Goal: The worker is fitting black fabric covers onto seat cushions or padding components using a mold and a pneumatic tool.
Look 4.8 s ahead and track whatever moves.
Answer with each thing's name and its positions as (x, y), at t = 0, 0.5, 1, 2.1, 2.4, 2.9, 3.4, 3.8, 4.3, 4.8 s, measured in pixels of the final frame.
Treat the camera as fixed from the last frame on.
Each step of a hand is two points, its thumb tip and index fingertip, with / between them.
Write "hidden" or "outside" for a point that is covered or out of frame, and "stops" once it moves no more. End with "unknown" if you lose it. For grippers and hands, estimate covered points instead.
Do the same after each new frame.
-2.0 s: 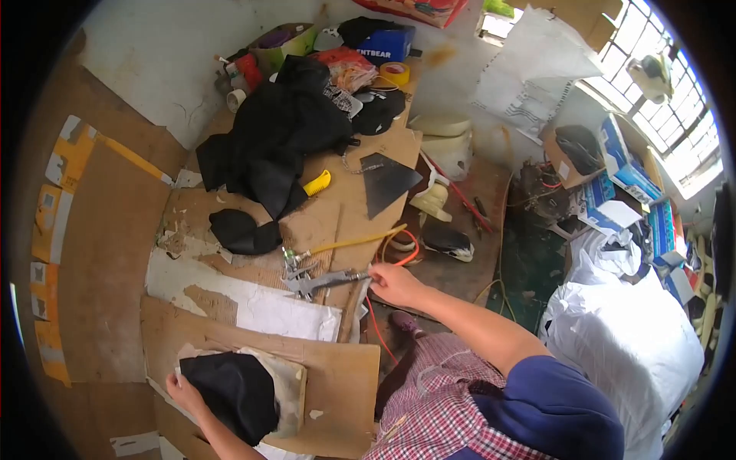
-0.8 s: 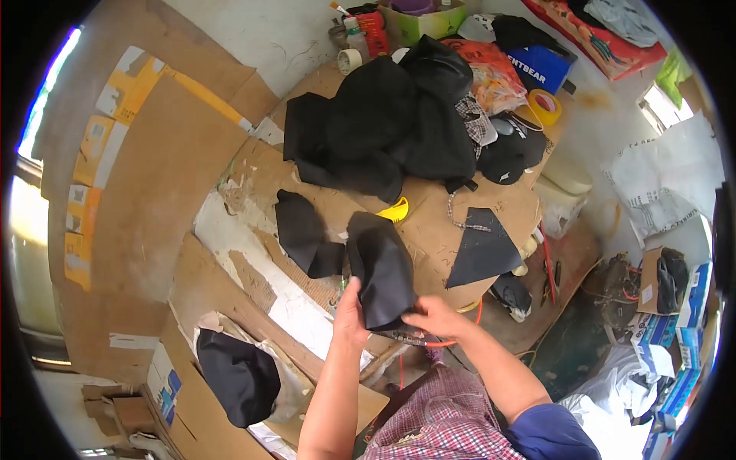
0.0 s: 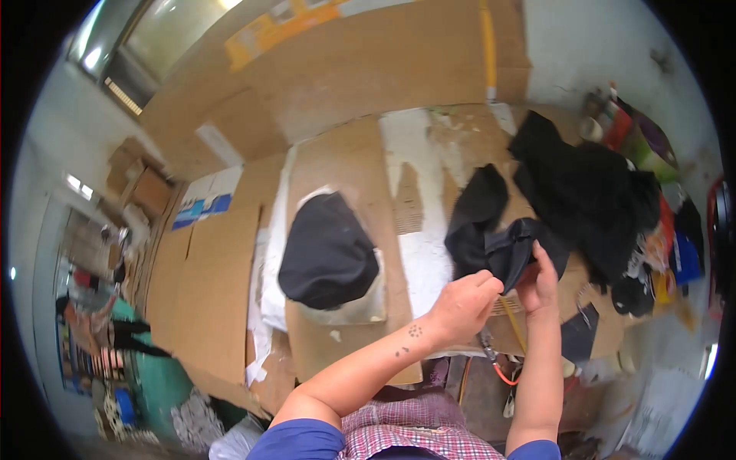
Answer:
black fabric seat cover: (523, 251) (311, 160) (327, 279) (314, 271) (329, 274) (329, 267) (316, 258) (311, 256) hidden hidden
black fabric seat cover: (475, 215) (475, 215) (475, 215) (475, 215) (475, 215) (475, 215) (465, 219) (464, 222) (339, 267) (341, 268)
left hand: (491, 295)/(497, 290) (254, 152)/(264, 134) (286, 312)/(293, 301) (282, 324)/(291, 294) (286, 329)/(289, 304) (282, 309)/(272, 301) (294, 300)/(282, 282) (408, 266)/(389, 235) (291, 290)/(295, 282) (286, 285)/(289, 290)
right hand: (535, 241)/(521, 236) (354, 115)/(333, 107) (374, 285)/(374, 275) (348, 202)/(346, 200) (360, 225)/(360, 225) (341, 205)/(341, 199) (431, 189)/(445, 182) (455, 199)/(458, 198) (340, 193)/(340, 188) (378, 271)/(381, 273)

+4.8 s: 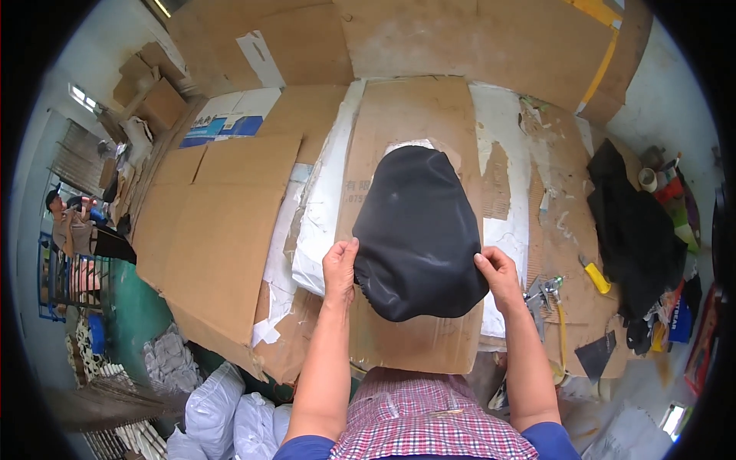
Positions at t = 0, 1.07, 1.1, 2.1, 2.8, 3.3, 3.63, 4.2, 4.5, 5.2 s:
metal pneumatic spray gun: (539, 294) (537, 298) (537, 298) outside (635, 395) (653, 368) (619, 400) outside outside outside
black fabric seat cover: (416, 233) (416, 219) (415, 217) (423, 211) (392, 217) (417, 216) (418, 217) (414, 223) stops
left hand: (355, 241)/(356, 247) (425, 194)/(419, 170) (425, 189)/(418, 168) (402, 223)/(410, 198) (376, 232)/(383, 203) (434, 286)/(449, 256) (429, 307)/(444, 279) (277, 289)/(278, 276) (285, 286)/(286, 275) (301, 284)/(302, 273)
right hand: (477, 253)/(475, 255) (527, 324)/(541, 297) (527, 328)/(539, 301) outside (626, 418)/(643, 381) (647, 398)/(661, 351) (585, 446)/(623, 386) outside outside/(196, 441) outside

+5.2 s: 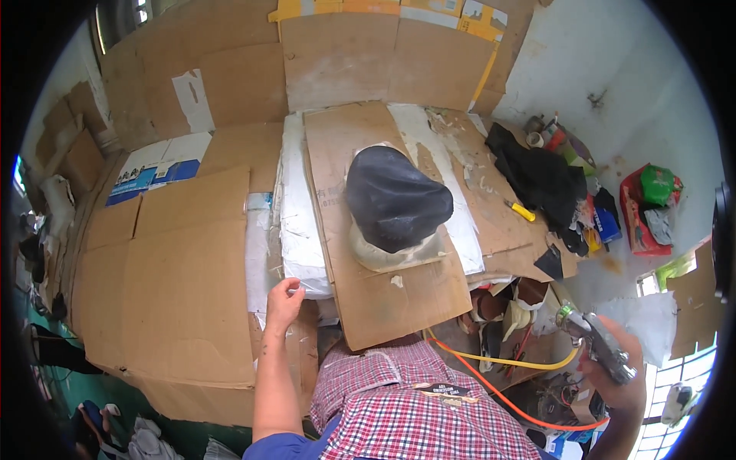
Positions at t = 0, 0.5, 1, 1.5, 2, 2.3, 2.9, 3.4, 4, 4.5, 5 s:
metal pneumatic spray gun: (596, 340) (615, 272) (614, 229) (625, 246) (614, 250) (621, 259) (569, 265) (582, 316) (599, 297) (597, 234) (589, 204)
black fabric seat cover: hidden hidden hidden hidden hidden hidden (398, 196) (398, 196) (404, 197) (432, 190) (407, 188)
black fabric seat cover: (396, 199) (396, 199) (396, 199) (396, 199) (394, 198) (394, 199) (243, 268) (227, 340) stops
left hand: (303, 289)/(298, 281) (321, 286)/(320, 280) (345, 282)/(339, 276) (380, 252)/(372, 254) (386, 245)/(383, 249) (389, 245)/(387, 249) (196, 310)/(200, 301) (257, 266)/(248, 256) (347, 231)/(353, 222) (415, 242)/(421, 213) (425, 254)/(420, 218)
right hand: (584, 365)/(591, 324) (620, 310)/(611, 259) (618, 257)/(608, 219) (634, 268)/(621, 242) (621, 279)/(613, 242) (626, 284)/(617, 247) (575, 288)/(565, 258) (581, 336)/(583, 305) (599, 317)/(596, 286) (599, 252)/(591, 224) (590, 223)/(582, 194)

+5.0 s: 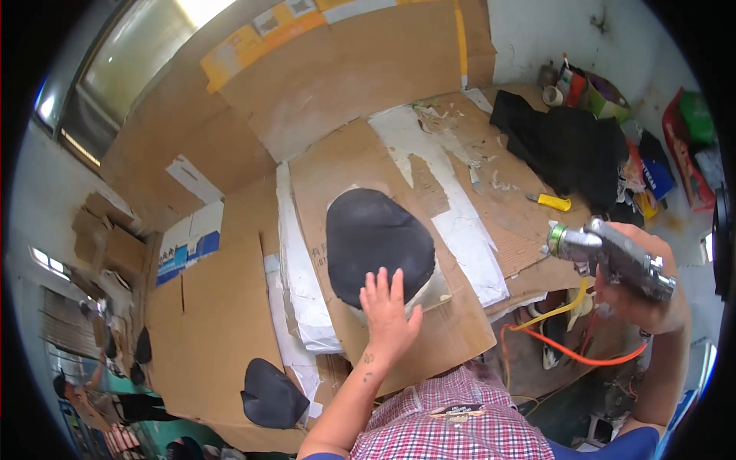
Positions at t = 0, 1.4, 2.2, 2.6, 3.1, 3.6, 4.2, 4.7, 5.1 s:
metal pneumatic spray gun: (609, 255) outside (654, 274) (668, 296) (659, 323) (618, 336) (524, 379) (558, 432) (603, 389)
black fabric seat cover: (377, 244) (388, 242) (380, 247) (376, 247) (380, 245) (382, 244) (222, 304) (230, 328) (230, 328)
left hand: (418, 308)/(401, 272) (346, 351)/(345, 343) (364, 302)/(365, 306) (339, 331)/(337, 329) (374, 302)/(373, 307) (372, 302)/(373, 303) (184, 337)/(187, 328) (311, 298)/(306, 288) (353, 296)/(349, 279)
right hand: (606, 295)/(599, 235) outside (650, 313)/(644, 260) (668, 332)/(666, 285) (660, 362)/(656, 316) (614, 381)/(614, 316) (512, 422)/(520, 355) outside/(568, 410) (586, 421)/(607, 367)

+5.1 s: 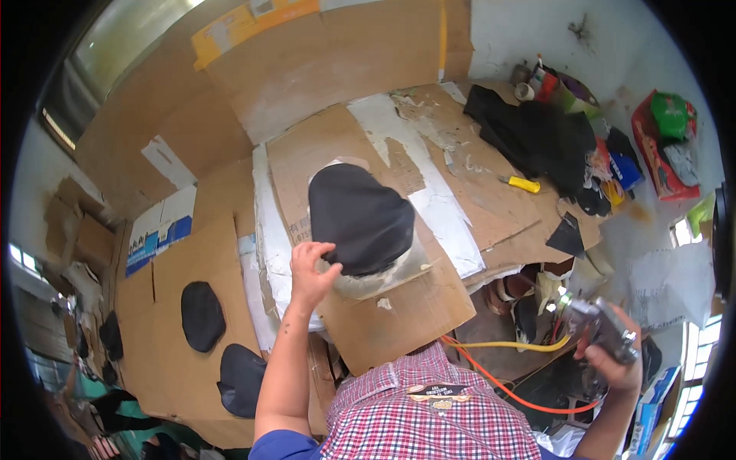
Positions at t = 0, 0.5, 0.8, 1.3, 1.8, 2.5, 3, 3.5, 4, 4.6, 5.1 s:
metal pneumatic spray gun: (596, 323) (623, 237) (616, 201) (599, 167) (547, 185) (238, 425) outside (611, 358) (627, 300) (635, 269) (594, 254)
black fabric seat cover: (359, 219) (357, 223) (369, 214) (363, 217) (355, 220) (354, 225) (355, 223) (355, 223) (355, 223) (355, 223) (347, 229)
left hand: (335, 267)/(330, 250) (328, 281)/(330, 267) (393, 247)/(389, 227) (401, 250)/(402, 240) (409, 267)/(389, 235) (443, 255)/(437, 234) (381, 344)/(380, 332) (303, 336)/(300, 332) (307, 335)/(302, 331) (336, 291)/(330, 288) (333, 268)/(331, 270)
right hand: (588, 353)/(595, 305) (617, 268)/(610, 233) (616, 233)/(604, 202) (598, 207)/(580, 172) (555, 237)/(537, 184) (346, 452)/(298, 388) outside/(406, 434) (608, 362)/(606, 311) (619, 318)/(613, 277) (629, 295)/(627, 256) (598, 274)/(588, 218)

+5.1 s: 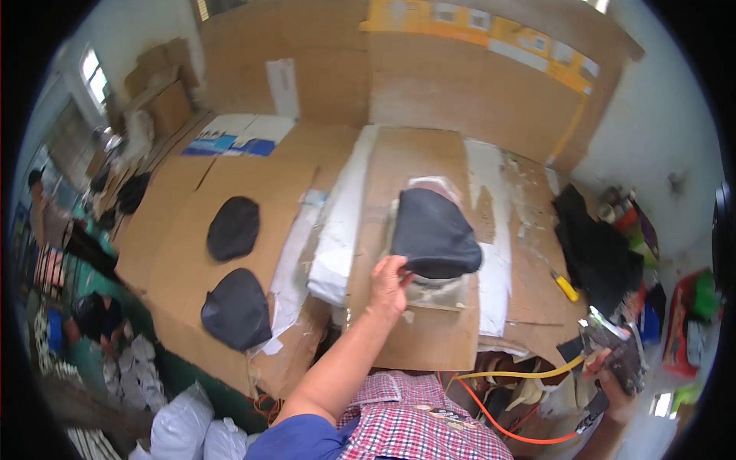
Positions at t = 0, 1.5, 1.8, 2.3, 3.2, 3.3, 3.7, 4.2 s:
metal pneumatic spray gun: (615, 348) (523, 296) (517, 308) stops
black fabric seat cover: (435, 235) hidden hidden (176, 289) stops
black fabric seat cover: hidden (607, 289) (604, 291) (568, 264) (517, 201) (507, 196) (522, 199) (463, 138)
left hand: (402, 258)/(398, 258) (258, 250)/(260, 262) (345, 227)/(345, 231) (519, 262)/(517, 268) (428, 224)/(450, 210) (414, 227)/(433, 208) (455, 213)/(494, 212) (369, 147)/(382, 135)
right hand: (604, 373)/(616, 332) (517, 305)/(530, 289) (580, 290)/(593, 290) (537, 321)/(540, 307) (569, 221)/(560, 198) (562, 212)/(555, 191) (558, 207)/(551, 182) (527, 161)/(523, 150)

